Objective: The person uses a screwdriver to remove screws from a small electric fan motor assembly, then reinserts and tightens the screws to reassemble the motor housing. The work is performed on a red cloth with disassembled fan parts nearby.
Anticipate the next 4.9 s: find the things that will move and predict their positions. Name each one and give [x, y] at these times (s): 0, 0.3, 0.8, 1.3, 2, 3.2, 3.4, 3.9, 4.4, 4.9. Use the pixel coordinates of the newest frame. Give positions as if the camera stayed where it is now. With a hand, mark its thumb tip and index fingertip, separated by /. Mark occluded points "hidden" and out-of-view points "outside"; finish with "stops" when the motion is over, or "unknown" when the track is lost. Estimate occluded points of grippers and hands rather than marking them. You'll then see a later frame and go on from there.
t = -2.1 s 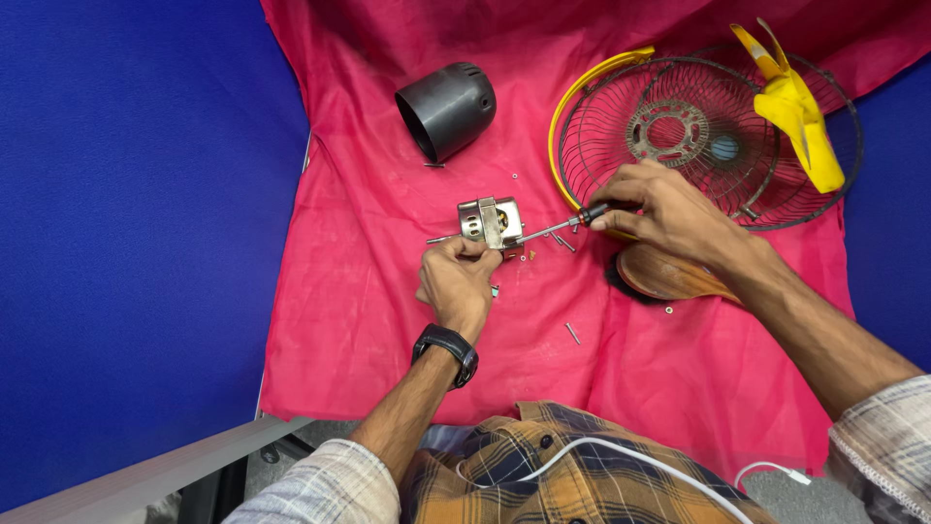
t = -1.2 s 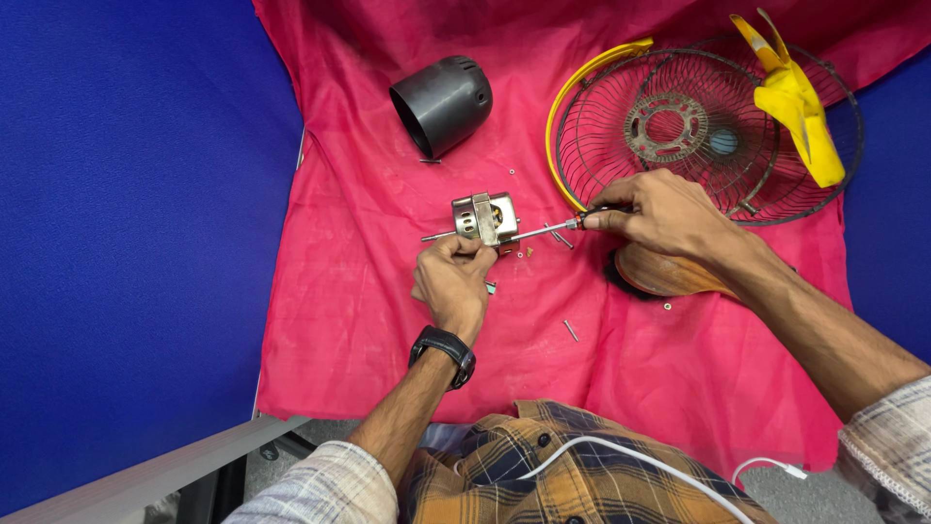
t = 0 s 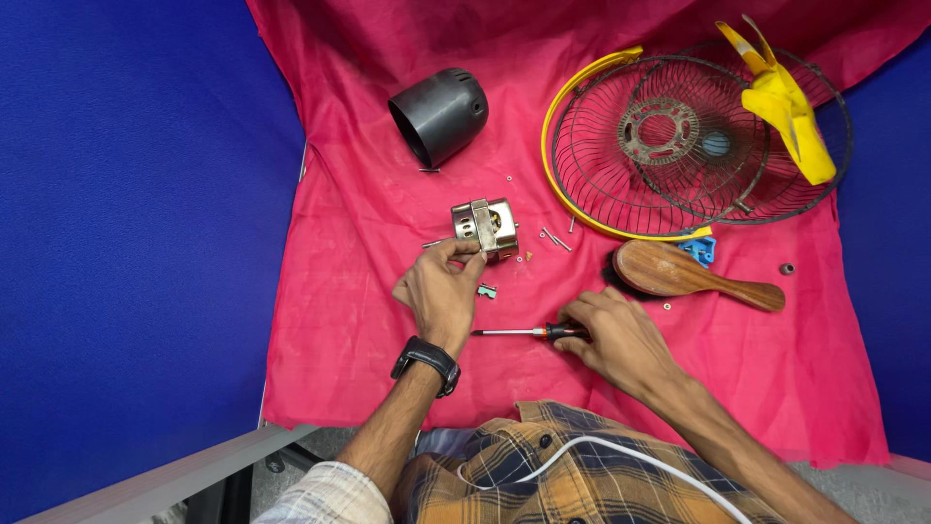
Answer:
left hand: [482, 258]/[474, 250] [473, 256]/[470, 245] [470, 257]/[465, 252] [470, 260]/[464, 255] [556, 244]/[564, 220] [440, 210]/[434, 217] [457, 213]/[454, 220] [446, 240]/[444, 242] [462, 258]/[460, 256] [468, 247]/[466, 249]
right hand: [563, 348]/[566, 319] [555, 343]/[559, 313] [540, 229]/[543, 226] [544, 243]/[540, 236] [557, 244]/[545, 236] [501, 196]/[513, 231] [500, 206]/[504, 246] [497, 254]/[485, 225] [532, 257]/[525, 241] [521, 253]/[511, 248]

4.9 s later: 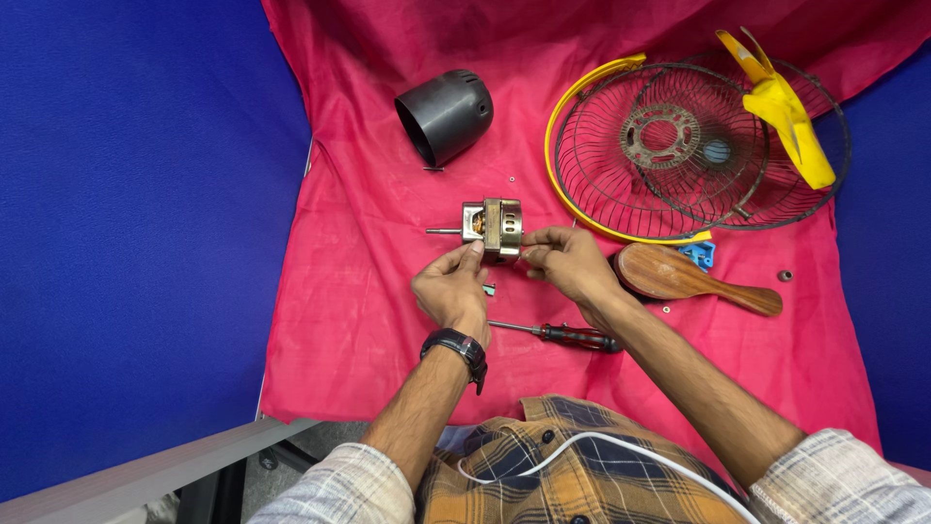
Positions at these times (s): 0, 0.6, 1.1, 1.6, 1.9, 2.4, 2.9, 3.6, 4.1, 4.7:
long silver screw: hidden hidden [530, 234] [524, 248] [518, 251] [509, 249] [507, 250] [505, 249] [507, 253] hidden
left hand: [477, 243]/[474, 244] [486, 256]/[476, 243] stops
right hand: [529, 251]/[519, 245] [535, 251]/[530, 238] [541, 228]/[533, 227] [536, 239]/[529, 235] [531, 236]/[528, 237] [517, 243]/[520, 245] [517, 247]/[524, 237] [511, 248]/[507, 249] [518, 250]/[509, 252] [669, 297]/[671, 287]

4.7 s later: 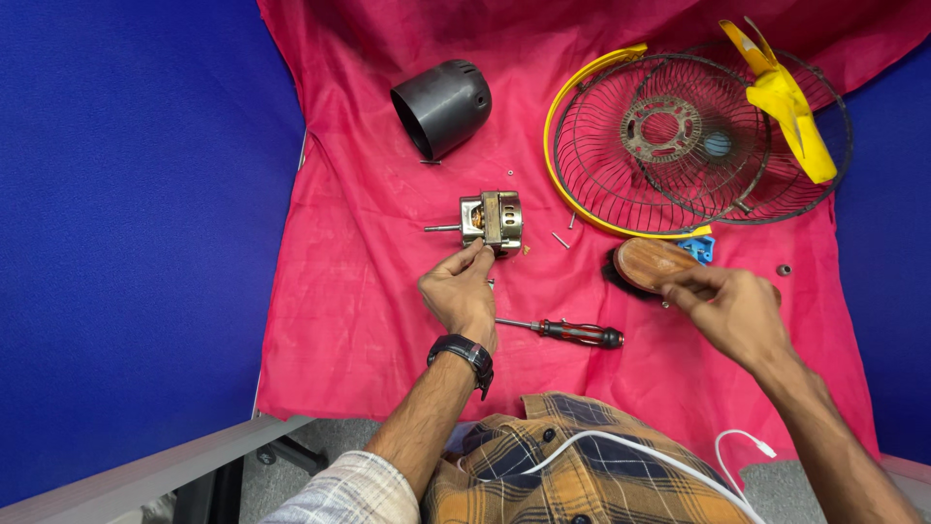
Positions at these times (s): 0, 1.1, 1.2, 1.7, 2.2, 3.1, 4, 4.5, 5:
screwdriver with black and red handle: [548, 329] [599, 247] [599, 245] [590, 238] [592, 239] [589, 249] [587, 245] stops
wooden brush: [666, 268] [666, 268] [666, 268] [666, 268] [666, 268] [702, 278] stops
right hand: [672, 293]/[673, 283] [650, 259]/[642, 224] [647, 256]/[643, 224] [640, 251]/[636, 223] [641, 254]/[633, 229] [609, 269]/[616, 237] [609, 266]/[624, 231] [609, 252]/[612, 230] [614, 246]/[618, 219]

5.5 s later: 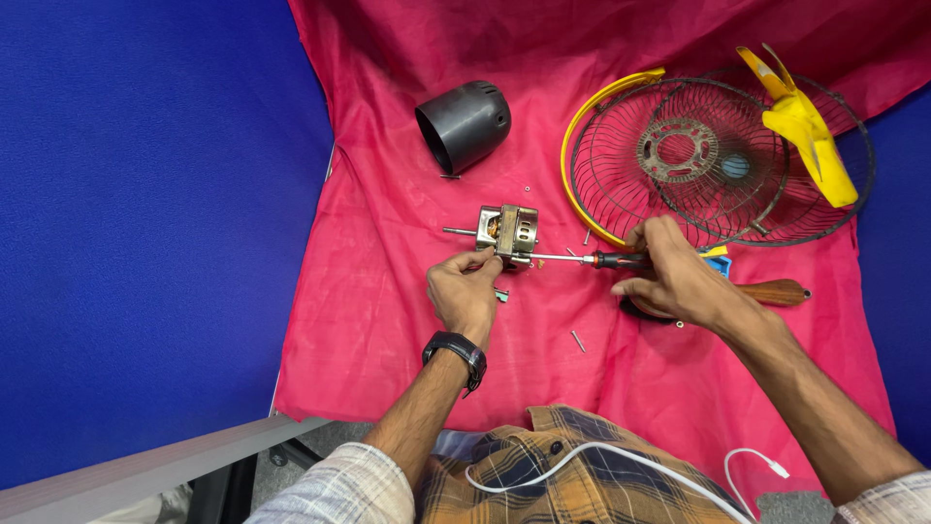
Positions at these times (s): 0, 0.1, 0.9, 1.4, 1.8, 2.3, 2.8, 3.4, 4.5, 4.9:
right hand: [617, 288]/[633, 245] [621, 284]/[636, 252] [622, 266]/[623, 240] [619, 265]/[630, 243] [619, 271]/[623, 254] [613, 279]/[630, 251] [619, 286]/[635, 259] [615, 279]/[629, 253] [617, 277]/[619, 273] [617, 276]/[621, 261]

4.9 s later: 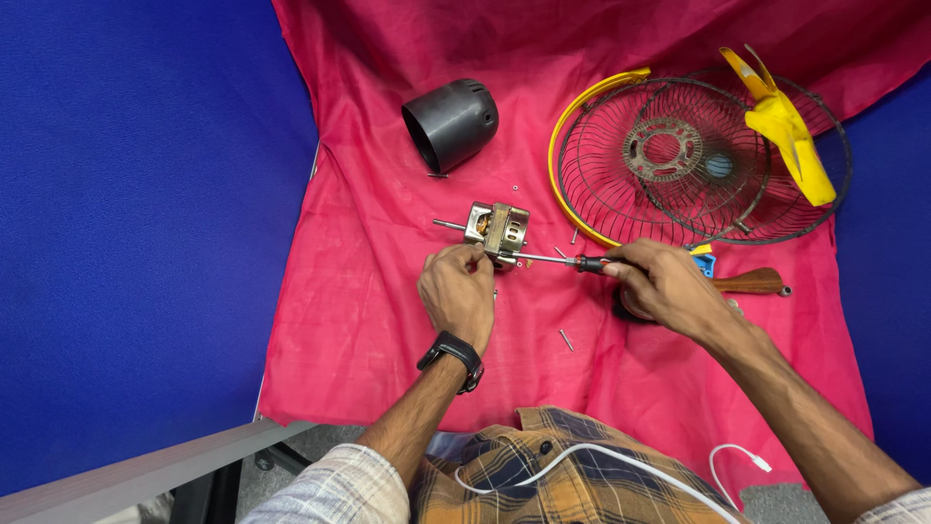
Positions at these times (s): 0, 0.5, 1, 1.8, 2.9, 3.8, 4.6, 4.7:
right hand: [605, 273]/[610, 259] [598, 282]/[613, 278] [597, 286]/[604, 274] [583, 302]/[611, 271] [589, 289]/[609, 260] [588, 285]/[603, 268] [590, 284]/[608, 260] [595, 281]/[607, 258]

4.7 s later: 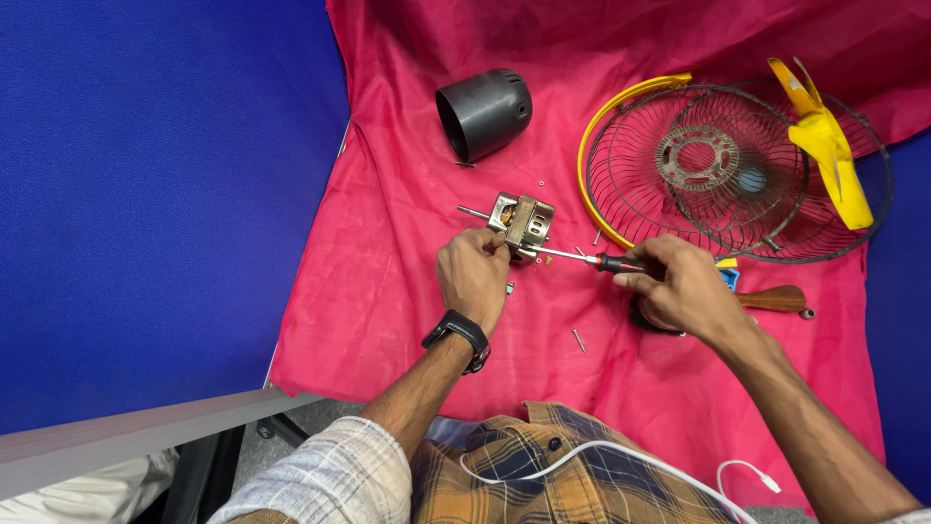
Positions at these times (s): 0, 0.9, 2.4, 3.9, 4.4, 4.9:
screwdriver with black and red handle: [599, 261] [595, 269] [603, 275] [604, 272] [600, 276] [600, 285]
right hand: [621, 283]/[635, 262] [615, 290]/[635, 274] [609, 309]/[633, 271] [618, 287]/[628, 275] [609, 300]/[639, 278] [600, 317]/[632, 290]

